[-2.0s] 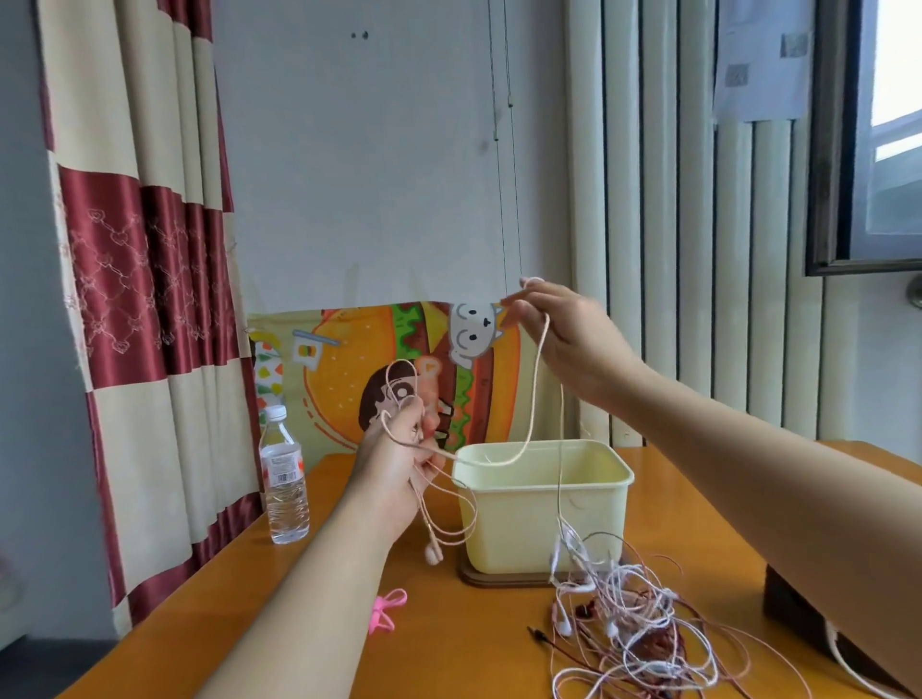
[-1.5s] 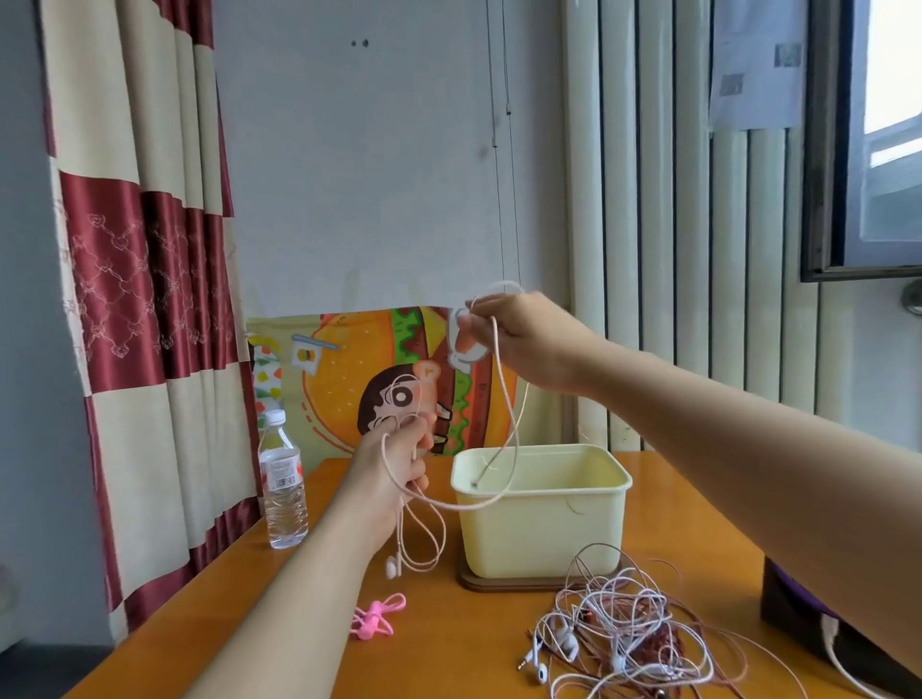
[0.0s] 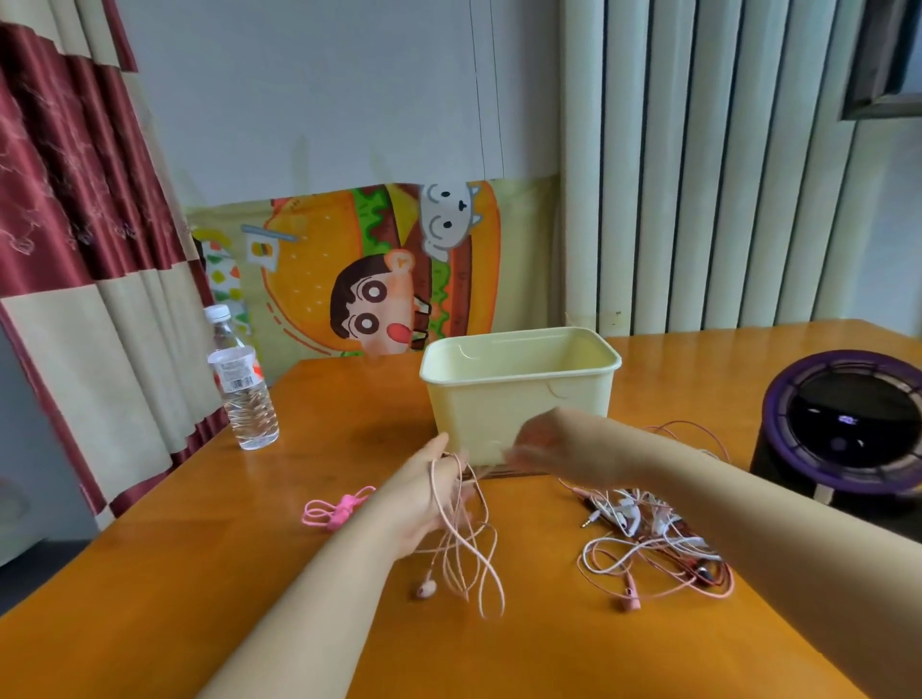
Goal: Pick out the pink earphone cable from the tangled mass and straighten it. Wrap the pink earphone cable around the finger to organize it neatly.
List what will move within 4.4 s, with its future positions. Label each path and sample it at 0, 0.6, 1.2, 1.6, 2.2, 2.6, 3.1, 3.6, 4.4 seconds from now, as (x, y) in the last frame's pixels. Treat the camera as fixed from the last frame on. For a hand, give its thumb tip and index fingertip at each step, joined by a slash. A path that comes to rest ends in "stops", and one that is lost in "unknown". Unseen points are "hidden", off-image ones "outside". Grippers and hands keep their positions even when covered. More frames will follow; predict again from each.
pale pink earphone cable: (461, 526) (438, 458) (425, 405) (425, 374) (423, 422) (422, 445) (409, 463) (423, 460) (411, 443)
left hand: (466, 454)/(445, 428) (430, 401)/(457, 406) (386, 330)/(419, 319) (420, 331)/(460, 319) (433, 357)/(456, 383) (369, 388)/(382, 393) (329, 397)/(343, 386) (414, 425)/(437, 426) (381, 399)/(399, 386)
right hand: (502, 451)/(509, 464) (516, 327)/(497, 363) (548, 397)/(548, 442) (560, 421)/(561, 428) (461, 353)/(470, 367) (447, 425)/(451, 441) (432, 474)/(436, 486) (422, 423)/(430, 441) (418, 456)/(421, 486)

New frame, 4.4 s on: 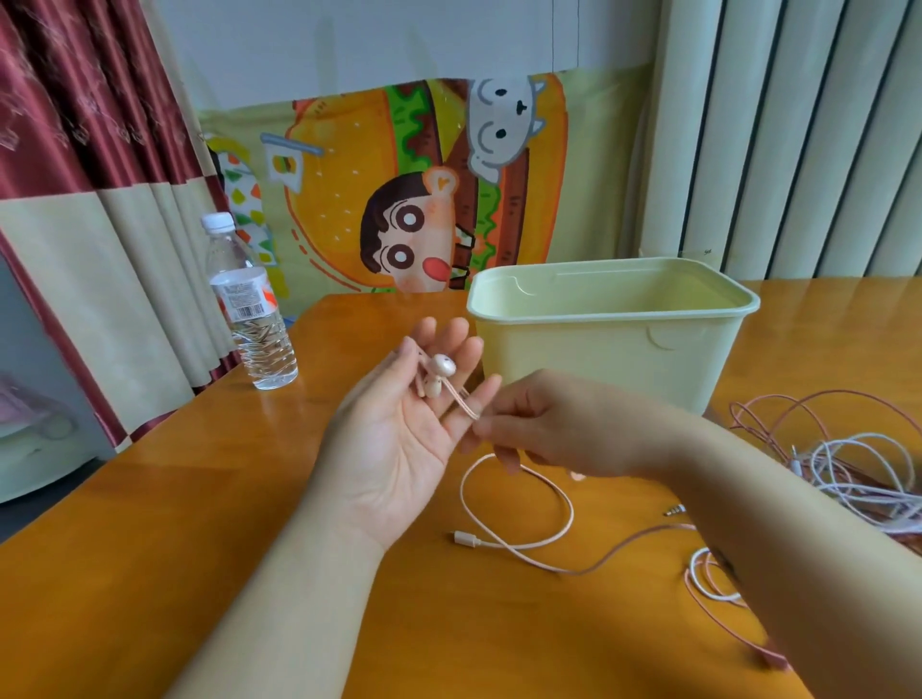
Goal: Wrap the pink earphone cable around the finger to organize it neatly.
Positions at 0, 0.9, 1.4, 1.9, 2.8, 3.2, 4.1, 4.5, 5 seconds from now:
pale pink earphone cable: (458, 401) (513, 455) (521, 447) (512, 444) (466, 417) (468, 414) (502, 423) (451, 391) (470, 424)
left hand: (418, 334)/(444, 318) (511, 404)/(554, 418) (538, 426)/(561, 409) (514, 388)/(560, 395) (441, 354)/(473, 335) (454, 361)/(477, 341) (508, 369)/(558, 382) (425, 333)/(470, 315) (458, 367)/(515, 393)
right hand: (467, 418)/(469, 461) (508, 381)/(503, 393) (511, 372)/(509, 383) (510, 349)/(511, 370) (480, 485)/(466, 504) (507, 497)/(493, 516) (513, 361)/(527, 408) (477, 430)/(512, 478) (487, 408)/(530, 447)

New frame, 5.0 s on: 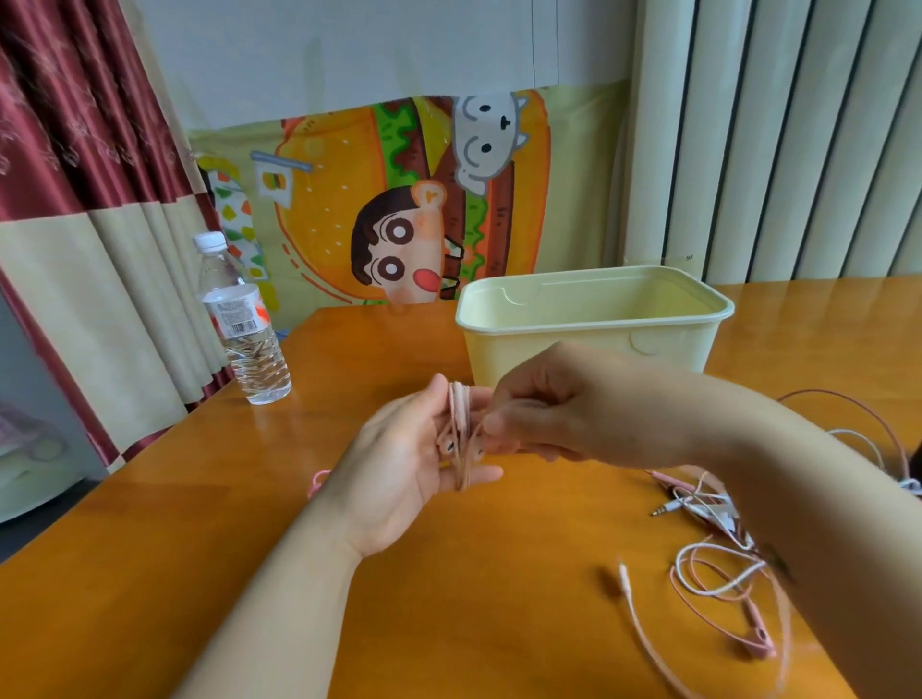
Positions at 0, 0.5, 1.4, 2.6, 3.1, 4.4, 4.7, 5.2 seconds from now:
pale pink earphone cable: (460, 432) (486, 437) (504, 459) (478, 458) (467, 428) (480, 425) (481, 437) (490, 424)
left hand: (446, 377)/(503, 401) (480, 376)/(542, 395) (489, 394)/(553, 446) (476, 391)/(534, 427) (452, 367)/(448, 424) (470, 380)/(516, 385) (460, 372)/(532, 417) (507, 450)/(503, 431)
right hand: (475, 417)/(517, 453) (475, 376)/(504, 411) (478, 410)/(511, 414) (471, 412)/(483, 417) (473, 438)/(465, 453) (465, 422)/(467, 413) (461, 430)/(451, 419) (462, 429)/(471, 437)

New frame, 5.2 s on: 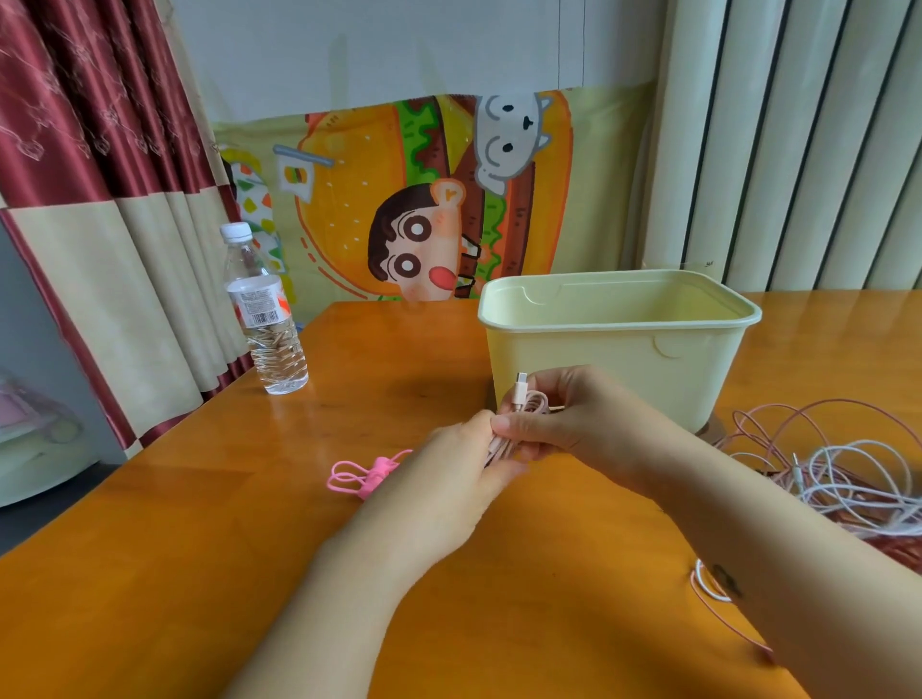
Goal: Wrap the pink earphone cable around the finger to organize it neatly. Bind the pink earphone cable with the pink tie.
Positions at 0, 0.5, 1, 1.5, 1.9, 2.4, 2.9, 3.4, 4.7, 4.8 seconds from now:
pale pink earphone cable: (513, 421) (491, 370) (344, 388) (363, 409) (371, 415) (374, 416) (359, 392) (457, 411) (465, 411) (454, 405)
pink magnetic cable tie: hidden hidden hidden hidden hidden (409, 479) (449, 423) (480, 426) (487, 454) (489, 451)
bunch of pink cable ties: (372, 476) (372, 476) (372, 476) (369, 485) (362, 490) (343, 495) (351, 469) stops
left hand: (530, 447)/(524, 428) (445, 396)/(444, 393) (343, 397)/(351, 414) (357, 421)/(370, 433) (371, 431)/(382, 459) (374, 430)/(388, 446) (358, 403)/(374, 413) (470, 415)/(499, 430) (477, 423)/(486, 446) (465, 416)/(481, 438)
right hand: (486, 424)/(495, 432) (451, 383)/(460, 385) (397, 431)/(385, 425) (386, 479)/(372, 465) (383, 496)/(388, 472) (379, 491)/(408, 469) (435, 435)/(438, 411) (476, 436)/(469, 424) (482, 441)/(491, 439) (498, 428)/(499, 426)

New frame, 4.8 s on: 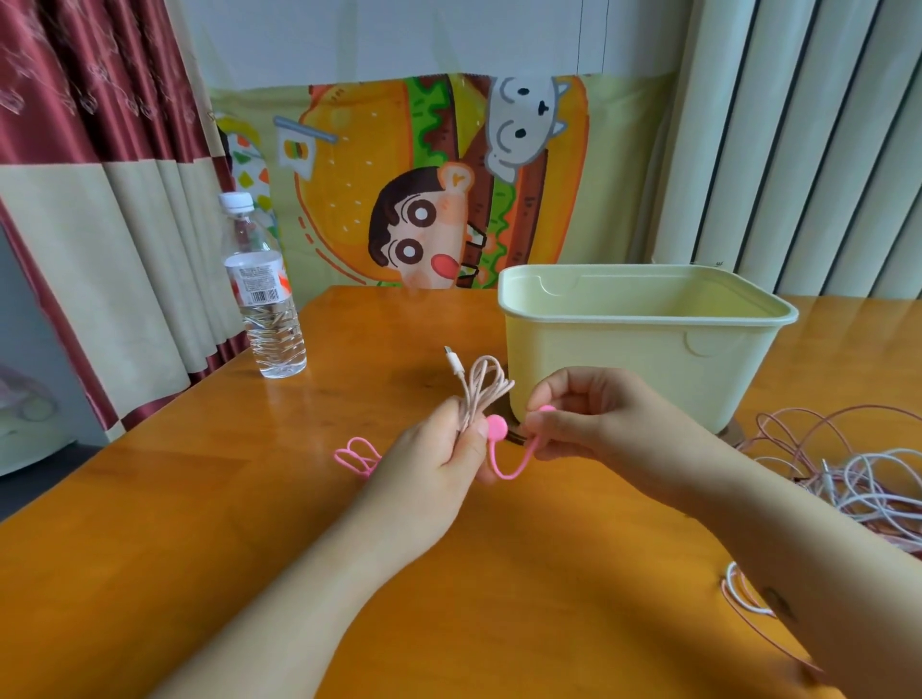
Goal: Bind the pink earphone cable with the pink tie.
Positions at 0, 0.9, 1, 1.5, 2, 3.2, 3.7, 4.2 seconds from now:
pale pink earphone cable: (477, 396) (458, 382) (458, 381) (471, 423) (480, 460) (559, 504) (487, 408) (483, 384)
pink magnetic cable tie: (513, 447) (480, 468) (476, 471) (530, 371) (435, 427) (528, 476) (474, 414) (490, 387)
left hand: (489, 409)/(504, 433) (470, 388)/(492, 391) (468, 385)/(490, 387) (486, 427)/(506, 453) (483, 441)/(524, 470) (546, 462)/(551, 557) (480, 400)/(511, 398) (481, 370)/(500, 374)
right hand: (523, 423)/(525, 421) (472, 464)/(471, 463) (471, 460)/(475, 460) (517, 375)/(513, 391) (487, 439)/(476, 455) (519, 458)/(524, 461) (484, 440)/(473, 431) (516, 387)/(509, 387)

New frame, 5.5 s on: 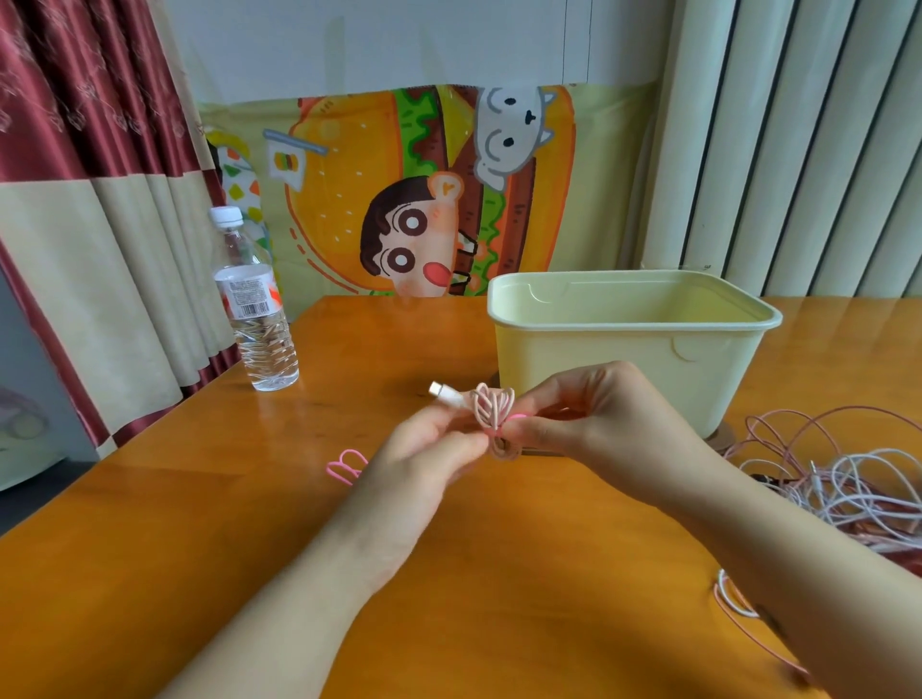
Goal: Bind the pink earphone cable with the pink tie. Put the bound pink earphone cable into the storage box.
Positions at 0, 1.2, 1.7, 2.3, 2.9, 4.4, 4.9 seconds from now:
pale pink earphone cable: (491, 414) (469, 432) (453, 402) (455, 412) (470, 414) hidden hidden
pink magnetic cable tie: (507, 422) (494, 423) (486, 409) (481, 418) (493, 415) hidden hidden
left hand: (489, 439)/(516, 408) (498, 425)/(498, 417) (469, 402)/(483, 400) (472, 410)/(482, 388) (481, 416)/(491, 390) (571, 532)/(584, 514) (763, 525)/(790, 452)
right hand: (494, 423)/(497, 430) (487, 433)/(487, 438) (491, 413)/(484, 416) (486, 423)/(466, 418) (481, 430)/(477, 417) (737, 487)/(699, 479) (841, 494)/(780, 470)

